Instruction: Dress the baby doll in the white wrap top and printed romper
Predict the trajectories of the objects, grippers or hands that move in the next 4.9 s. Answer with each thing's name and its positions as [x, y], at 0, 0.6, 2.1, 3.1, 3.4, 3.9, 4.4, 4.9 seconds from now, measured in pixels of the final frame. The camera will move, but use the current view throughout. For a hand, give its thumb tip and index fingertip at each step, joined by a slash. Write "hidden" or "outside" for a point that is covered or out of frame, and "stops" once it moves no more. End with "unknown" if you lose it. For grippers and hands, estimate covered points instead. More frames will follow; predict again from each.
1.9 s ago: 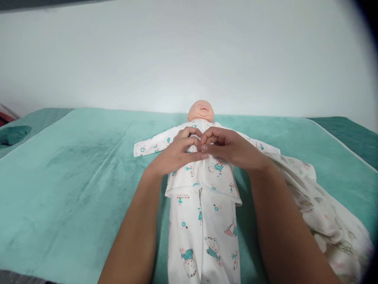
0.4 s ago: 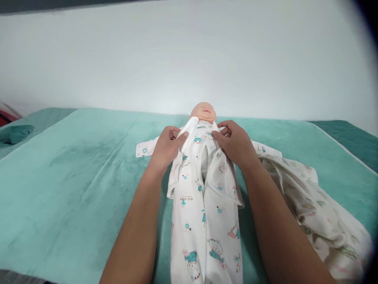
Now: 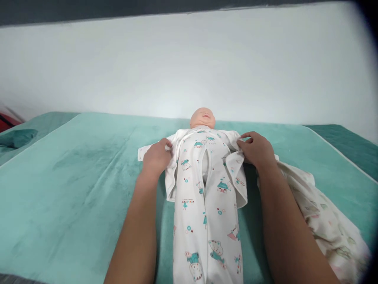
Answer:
baby doll: [203, 148] [203, 148] [203, 148] [203, 148] [203, 148] [203, 150] [208, 152] [216, 151]
white baby top with teal print: [205, 163] [204, 163] [205, 165] [206, 164] [206, 164] [202, 162] [178, 167] [181, 165]
left hand: [167, 153]/[170, 148] [183, 137]/[187, 131] [167, 144]/[175, 134] [174, 138]/[176, 134] [168, 138]/[171, 134] [169, 137]/[171, 140] [163, 137]/[167, 142] [148, 141]/[155, 136]
right hand: [240, 142]/[240, 139] [222, 137]/[214, 132] [241, 160]/[231, 143] [230, 141]/[225, 138] [235, 141]/[229, 139] [178, 142]/[180, 144] [177, 143]/[170, 139] [185, 134]/[179, 131]

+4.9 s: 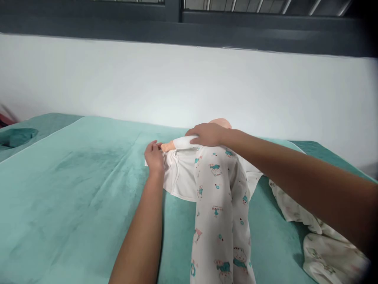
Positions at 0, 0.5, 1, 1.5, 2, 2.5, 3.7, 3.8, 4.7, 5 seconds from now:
baby doll: [219, 158] [210, 159] [211, 156] [207, 155] [204, 153] [199, 151] [201, 155] stops
white baby top with teal print: [185, 170] [180, 172] [209, 171] [244, 175] [244, 172] [239, 172] [214, 170] stops
white baby pants with teal print: [221, 213] [221, 213] [221, 213] [221, 213] [221, 213] [221, 213] [211, 205] [211, 205] [215, 218] [216, 219]
left hand: [156, 146]/[161, 142] [172, 143]/[174, 145] [185, 139]/[186, 139] [232, 156]/[231, 154] [228, 155]/[231, 152] [221, 141]/[224, 139] [193, 143]/[191, 139] [193, 144]/[191, 141] [207, 151]/[200, 159] [205, 151]/[196, 163]
right hand: [193, 141]/[186, 138] [191, 139]/[185, 137] [241, 159]/[235, 149] [246, 153]/[240, 150] [248, 153]/[243, 153] [253, 155]/[247, 155] [233, 150]/[229, 145] [230, 152]/[226, 146] [218, 158]/[220, 154] [222, 156]/[223, 162]

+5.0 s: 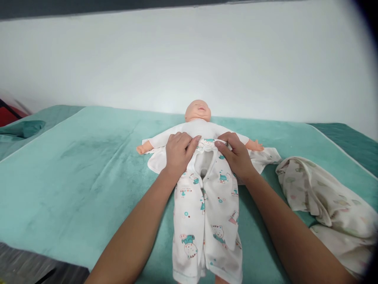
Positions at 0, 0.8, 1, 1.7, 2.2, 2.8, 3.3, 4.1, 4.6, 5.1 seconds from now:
white baby pants with teal print: [206, 207] [206, 213] [206, 212] [204, 203] [205, 208] [205, 210] [208, 226] outside hidden hidden
left hand: [198, 136]/[189, 150] [183, 183]/[182, 163] [179, 174]/[174, 172] [186, 182]/[182, 168] [182, 185]/[175, 181] [201, 278]/[200, 199] outside/[207, 225] unknown
right hand: [218, 142]/[219, 148] [224, 181]/[223, 171] [224, 176]/[232, 178] [220, 188]/[217, 181] [223, 186]/[226, 189] [209, 255]/[224, 195] [212, 251]/[231, 240] unknown

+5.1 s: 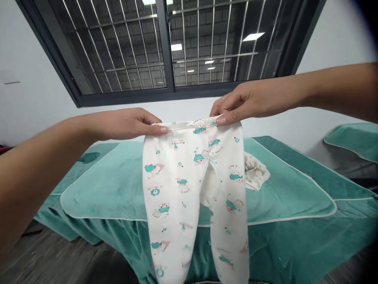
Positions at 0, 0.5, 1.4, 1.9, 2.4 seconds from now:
baby doll: [196, 153] [196, 153] [198, 156] [168, 148] [155, 150]
white baby pants with teal print: [195, 193] [176, 140] [169, 171] stops
left hand: [160, 118]/[155, 121] [185, 115]/[173, 94] [192, 153]/[192, 154] [164, 144]/[166, 147] [150, 153]/[146, 150]
right hand: [217, 127]/[227, 126] [173, 90]/[176, 98] [196, 137]/[202, 135] unknown

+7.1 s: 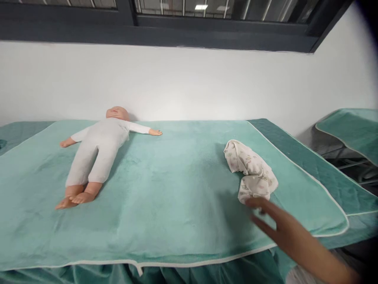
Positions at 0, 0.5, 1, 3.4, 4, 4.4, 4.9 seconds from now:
cream white wrap top: [249, 163] [237, 155] [172, 182] [170, 194] [168, 191] [166, 193] [162, 194]
cream printed romper: [255, 189] [252, 189] [187, 217] [247, 175] [248, 168] [254, 174] [262, 183]
right hand: [251, 220]/[246, 207] [239, 156]/[241, 147] [186, 171]/[183, 166] [247, 185]/[254, 178] [239, 174]/[245, 168] unknown

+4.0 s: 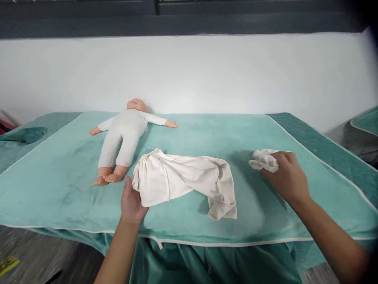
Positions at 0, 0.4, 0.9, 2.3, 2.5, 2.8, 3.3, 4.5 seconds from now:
cream white wrap top: [185, 177] [185, 178] [180, 179] [201, 161] [196, 166] [196, 165] [196, 152] [196, 150]
cream printed romper: [267, 161] [274, 167] [283, 175] stops
left hand: [128, 173]/[143, 165] [133, 176]/[123, 169] [172, 153]/[175, 152] [155, 133]/[149, 129] [176, 147]/[175, 141] [183, 147]/[180, 144] [187, 137]/[179, 129] [190, 144]/[180, 137]

